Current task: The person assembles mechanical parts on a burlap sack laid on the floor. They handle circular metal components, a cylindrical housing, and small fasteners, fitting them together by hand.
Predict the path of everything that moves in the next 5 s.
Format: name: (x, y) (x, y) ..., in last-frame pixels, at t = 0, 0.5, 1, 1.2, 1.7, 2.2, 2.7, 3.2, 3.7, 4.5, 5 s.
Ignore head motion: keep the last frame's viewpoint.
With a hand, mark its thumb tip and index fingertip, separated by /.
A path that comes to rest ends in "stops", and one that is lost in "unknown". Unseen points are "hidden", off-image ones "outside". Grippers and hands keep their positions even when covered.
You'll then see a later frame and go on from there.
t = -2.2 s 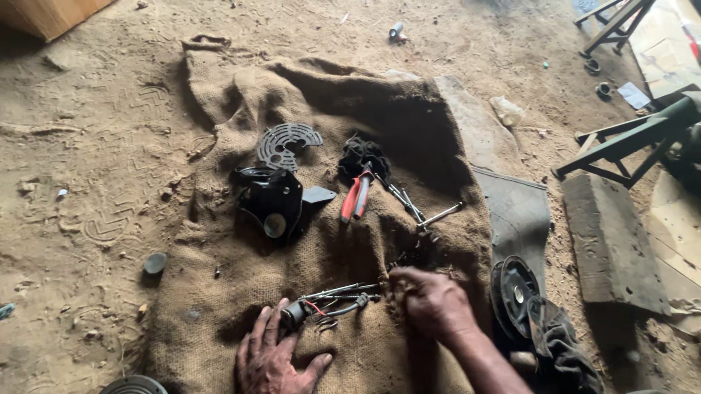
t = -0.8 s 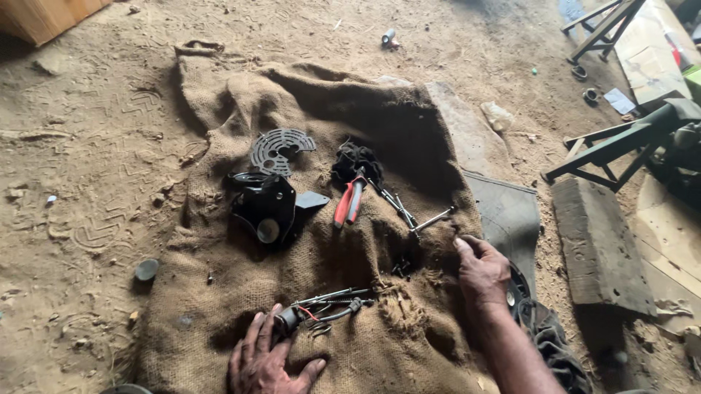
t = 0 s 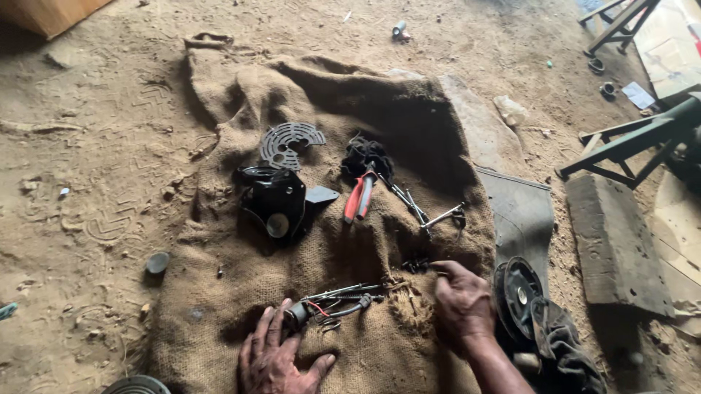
handful of small dark screws: (415, 265) (415, 266) (417, 259) (418, 259) (417, 263) (459, 290) (471, 374) outside outside outside outside
left hand: (331, 360)/(305, 329) (330, 361)/(301, 333) (334, 360)/(303, 335) (335, 358)/(306, 330) (335, 360)/(304, 335) (334, 360)/(305, 337) outside/(299, 352) outside outside outside outside
right hand: (443, 276)/(432, 268) (420, 272)/(416, 259) (422, 262)/(424, 250) (419, 264)/(422, 250) (418, 273)/(421, 250) (470, 267)/(460, 258) (532, 361)/(470, 338) outside outside outside outside

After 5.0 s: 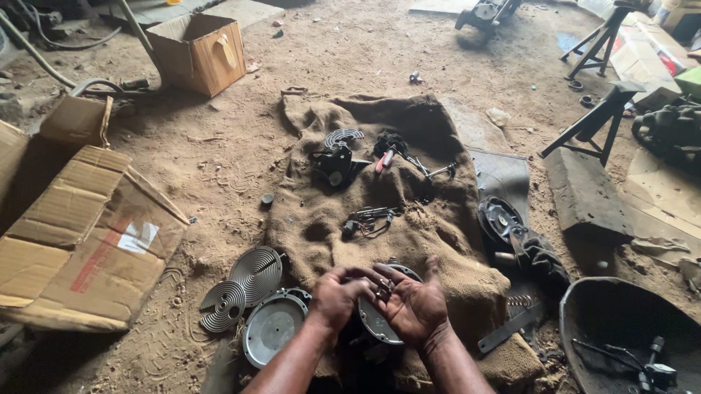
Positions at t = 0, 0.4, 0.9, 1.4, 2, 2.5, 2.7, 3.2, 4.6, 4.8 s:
round grey metal plate with holes: (391, 304) (391, 304) (391, 304) (393, 298) (397, 301) (396, 302) (396, 303) (400, 306) (381, 239) (380, 251)
left hand: (363, 284)/(367, 278) (380, 298)/(380, 279) (366, 273)/(364, 287) (357, 276)/(356, 282) (359, 294)/(359, 292) (361, 296)/(361, 293) (361, 299)/(360, 296) (361, 300)/(360, 300) (329, 218)/(359, 229) (335, 226)/(346, 252)
right hand: (440, 257)/(373, 265) (435, 254)/(369, 267) (388, 282)/(378, 278) (427, 293)/(423, 283) (411, 304)/(406, 298) (412, 305)/(408, 297) (414, 301)/(413, 297) (423, 298)/(430, 297) (437, 215)/(404, 229) (418, 225)/(388, 232)

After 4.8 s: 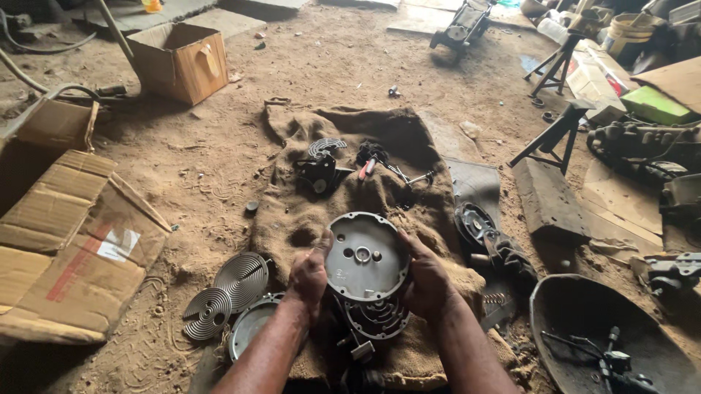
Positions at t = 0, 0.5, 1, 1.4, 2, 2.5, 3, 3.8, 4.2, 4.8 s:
round grey metal plate with holes: (366, 256) (363, 263) (367, 264) (368, 258) (354, 243) (359, 258) (358, 247) (388, 246) (380, 280) (382, 306)
left hand: (325, 231)/(335, 256) (330, 234)/(323, 267) (330, 237)/(338, 263) (347, 231)/(345, 255) (332, 217)/(335, 237) (318, 232)/(332, 242) (318, 243)/(331, 246) (348, 236)/(352, 248) (343, 269)/(343, 285) (353, 286)/(348, 296)
right hand: (403, 230)/(375, 236) (380, 250)/(383, 257) (401, 244)/(375, 245) (383, 256)/(370, 257) (370, 248)/(375, 246) (425, 224)/(417, 220) (391, 253)/(387, 265) (425, 240)/(423, 244) (416, 273)/(416, 284) (411, 306)/(417, 315)

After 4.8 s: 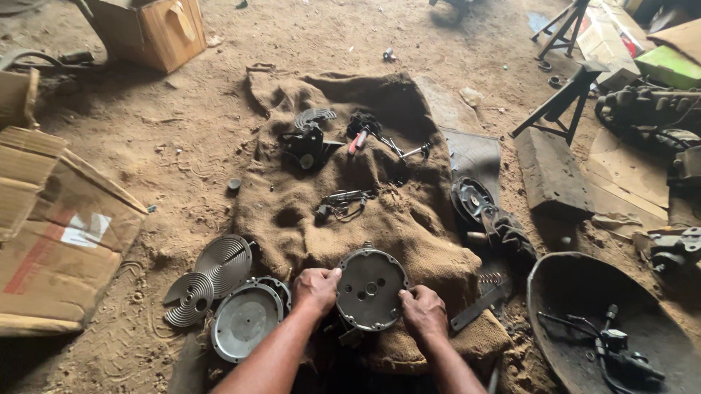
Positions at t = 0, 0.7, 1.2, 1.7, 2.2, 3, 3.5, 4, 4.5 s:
left hand: (339, 269)/(335, 279) (339, 265)/(334, 272) (338, 267)/(333, 273) (338, 266)/(333, 272) (339, 265)/(333, 275) (350, 291)/(329, 291) (351, 291)/(327, 304) (351, 289)/(325, 309) (349, 289)/(328, 311)
right hand: (401, 289)/(407, 298) (398, 291)/(404, 299) (398, 289)/(405, 293) (398, 288)/(404, 294) (397, 287)/(403, 295) (395, 287)/(402, 293) (403, 285)/(409, 292) (395, 267)/(394, 267) (385, 282)/(379, 275)

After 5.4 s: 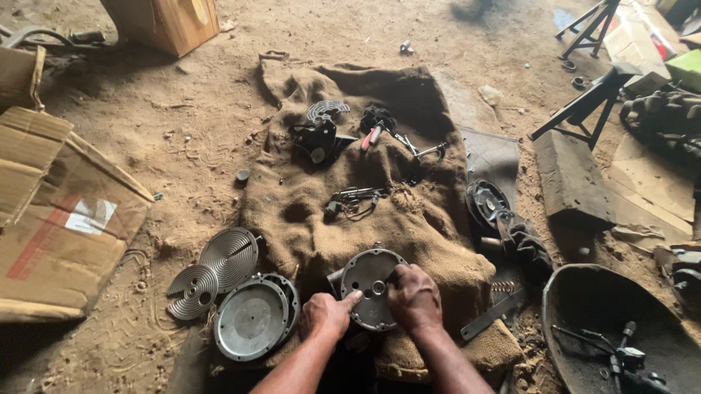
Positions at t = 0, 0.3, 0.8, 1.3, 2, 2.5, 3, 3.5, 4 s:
left hand: (359, 293)/(336, 315) (361, 292)/(337, 313) (361, 295)/(339, 316) (359, 300)/(344, 319) (337, 256)/(336, 275) (328, 255)/(333, 270) (331, 251)/(341, 267) (314, 241)/(336, 265) (323, 261)/(328, 263)
right hand: (393, 281)/(393, 279) (390, 280)/(393, 282) (393, 281)/(395, 282) (388, 276)/(400, 277) (383, 290)/(391, 293) (388, 288)/(400, 287) (394, 283)/(403, 285) (386, 279)/(397, 287) (361, 265)/(373, 267)

